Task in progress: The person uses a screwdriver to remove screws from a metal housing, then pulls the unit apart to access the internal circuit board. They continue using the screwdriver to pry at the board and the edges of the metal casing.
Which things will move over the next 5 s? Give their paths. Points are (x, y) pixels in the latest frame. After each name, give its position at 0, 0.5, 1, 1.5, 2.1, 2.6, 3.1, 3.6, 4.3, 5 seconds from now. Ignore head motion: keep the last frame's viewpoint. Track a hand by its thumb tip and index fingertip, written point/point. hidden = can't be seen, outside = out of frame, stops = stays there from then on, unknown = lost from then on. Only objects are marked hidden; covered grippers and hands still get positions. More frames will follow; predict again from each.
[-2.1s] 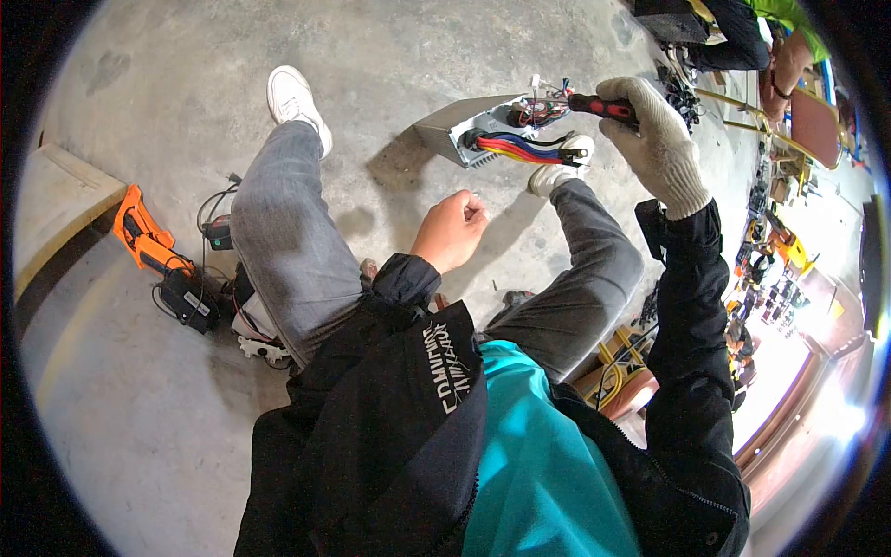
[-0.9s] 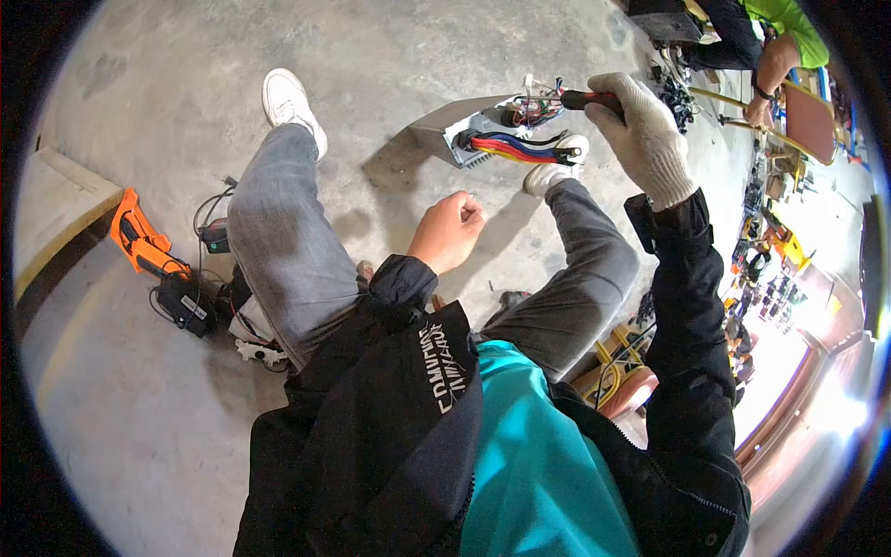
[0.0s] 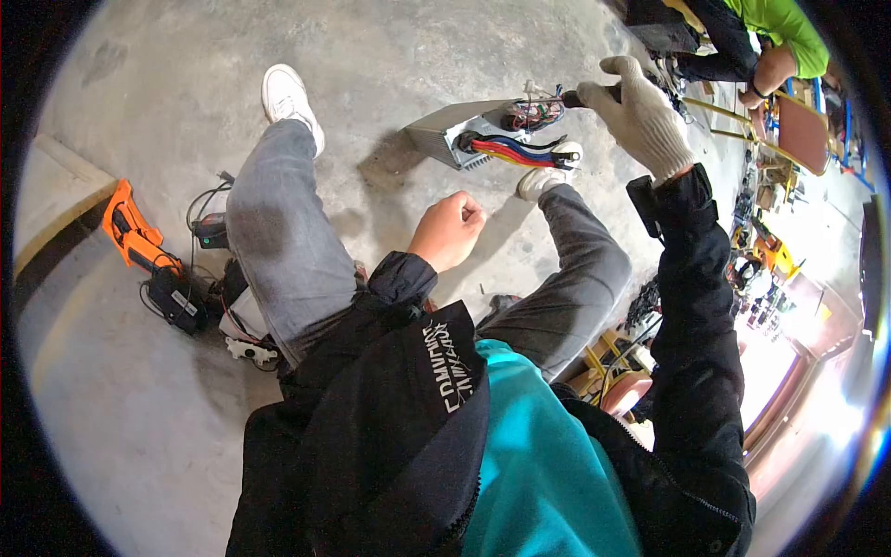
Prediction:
left hand: (481, 216)/(475, 219) (479, 215)/(473, 214) (480, 214)/(473, 216) (480, 215)/(474, 217) (481, 217)/(477, 219) (482, 217)/(476, 218) (494, 248)/(483, 240) (497, 278)/(486, 260) (496, 271)/(484, 255) (494, 271)/(484, 254)

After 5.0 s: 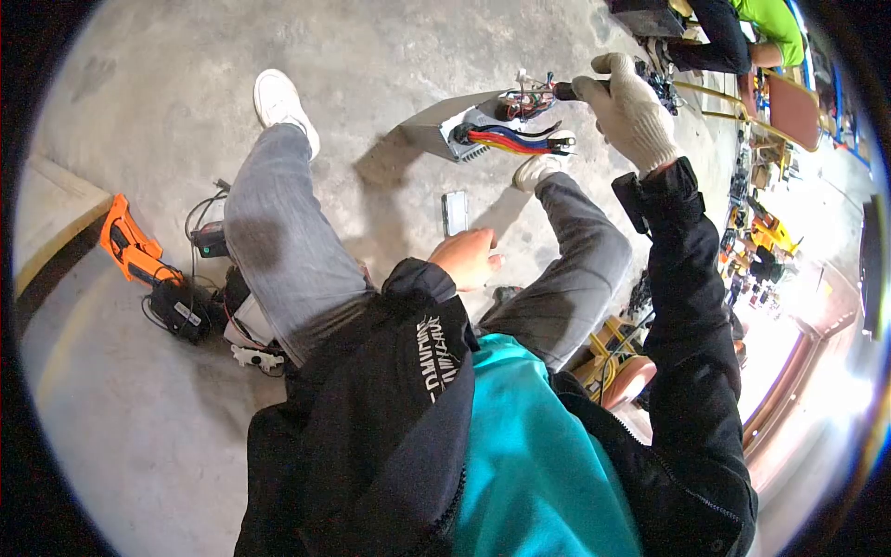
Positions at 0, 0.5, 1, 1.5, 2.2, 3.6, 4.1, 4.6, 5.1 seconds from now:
red and black screwdriver: (564, 91) (629, 125) (560, 266) (569, 265) (576, 262) (518, 166) (464, 111) (516, 124) (633, 168)
finned metal controller housing with wires: (461, 125) (461, 125) (461, 125) (461, 125) (466, 131) (394, 119) (381, 128) (428, 137) (528, 164)
left hand: (498, 261)/(486, 245) (474, 234)/(466, 227) (416, 218)/(412, 218) (456, 186)/(420, 136) (474, 125)/(464, 99) (357, 132)/(347, 116) (356, 115)/(346, 110) (359, 116)/(357, 112) (432, 139)/(429, 138)
right hand: (580, 88)/(599, 66) (659, 135)/(645, 144) (574, 259)/(558, 260) (561, 278)/(550, 263) (573, 268)/(556, 270) (505, 158)/(498, 166) (457, 101)/(445, 113) (508, 116)/(494, 118) (610, 165)/(603, 163)

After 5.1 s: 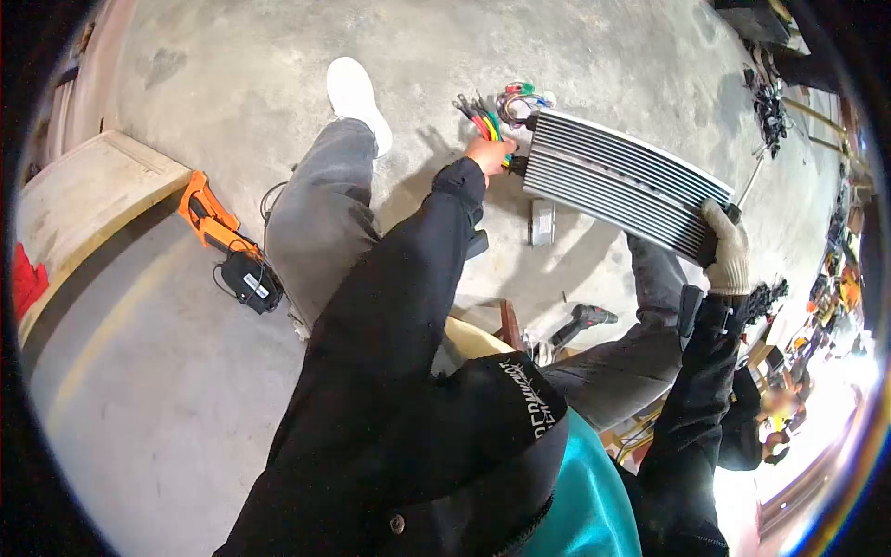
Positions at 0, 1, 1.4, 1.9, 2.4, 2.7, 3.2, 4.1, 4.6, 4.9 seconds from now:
red and black screwdriver: (735, 209) (599, 155) (567, 207) (539, 233) (617, 206) (657, 191) (650, 177) stops
finned metal controller housing with wires: (620, 181) (587, 125) (598, 169) (568, 173) (578, 150) (587, 153) stops
left hand: (513, 142)/(511, 140) (485, 138)/(490, 143) (458, 110)/(459, 104) (522, 162)/(508, 134) (548, 136)/(536, 125) (546, 134)/(538, 123) (560, 155)/(549, 120) (553, 176)/(546, 116) (552, 174)/(548, 116) (552, 140)/(558, 114)
right hand: (710, 201)/(702, 195) (610, 168)/(613, 146) (585, 206)/(582, 193) (560, 222)/(554, 216) (627, 209)/(635, 182) (643, 181)/(640, 168) (630, 176)/(633, 153) stops

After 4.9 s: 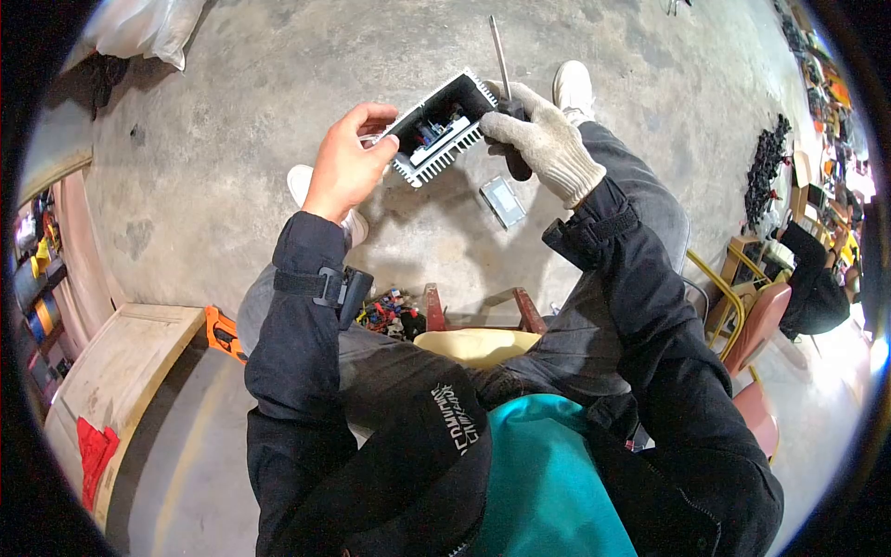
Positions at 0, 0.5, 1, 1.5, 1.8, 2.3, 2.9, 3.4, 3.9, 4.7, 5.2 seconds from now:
red and black screwdriver: (510, 106) (513, 103) (516, 116) (516, 119) (514, 122) (524, 101) (457, 212) (462, 191) (458, 200) (451, 204) (449, 204)
left hand: (395, 141)/(393, 114) (385, 134)/(383, 127) (379, 134)/(383, 121) (375, 132)/(381, 119) (375, 133)/(375, 125) (375, 132)/(379, 119) (377, 130)/(377, 122) (378, 130)/(377, 124) (376, 133)/(376, 126) (367, 129)/(363, 119) (372, 131)/(370, 125)
right hand: (488, 122)/(486, 100) (490, 118)/(495, 102) (519, 135)/(512, 104) (519, 142)/(516, 114) (520, 144)/(517, 119) (521, 126)/(516, 103) (466, 222)/(426, 166) (466, 201)/(449, 137) (465, 210)/(435, 157) stops

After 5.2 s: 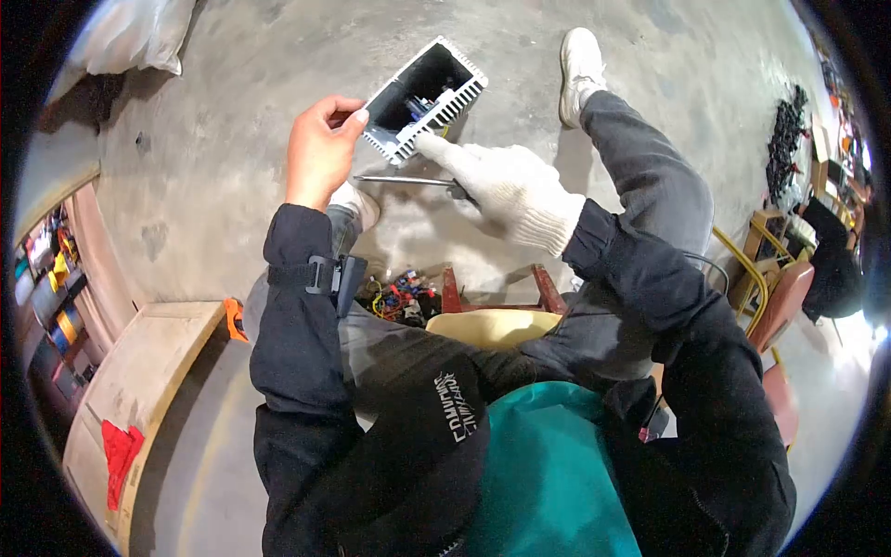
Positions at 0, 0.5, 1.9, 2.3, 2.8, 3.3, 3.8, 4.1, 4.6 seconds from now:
red and black screwdriver: (445, 184) (458, 145) (483, 148) (488, 150) (487, 149) (491, 150) stops
finned metal controller housing with wires: (422, 102) (421, 100) (428, 132) (424, 133) (423, 134) (426, 136) (430, 130) stops
left hand: (362, 114)/(360, 108) (363, 114)/(360, 110) (401, 157)/(397, 142) (397, 151)/(400, 140) (385, 158)/(401, 133) (379, 172)/(397, 148) (415, 158)/(418, 122) (422, 162)/(415, 122) (433, 165)/(415, 122)
right hand: (466, 193)/(430, 135) (457, 169)/(435, 111) (467, 175)/(463, 150) (469, 180)/(467, 156) (470, 180)/(468, 157) (471, 180)/(469, 159) (473, 171)/(475, 151) stops

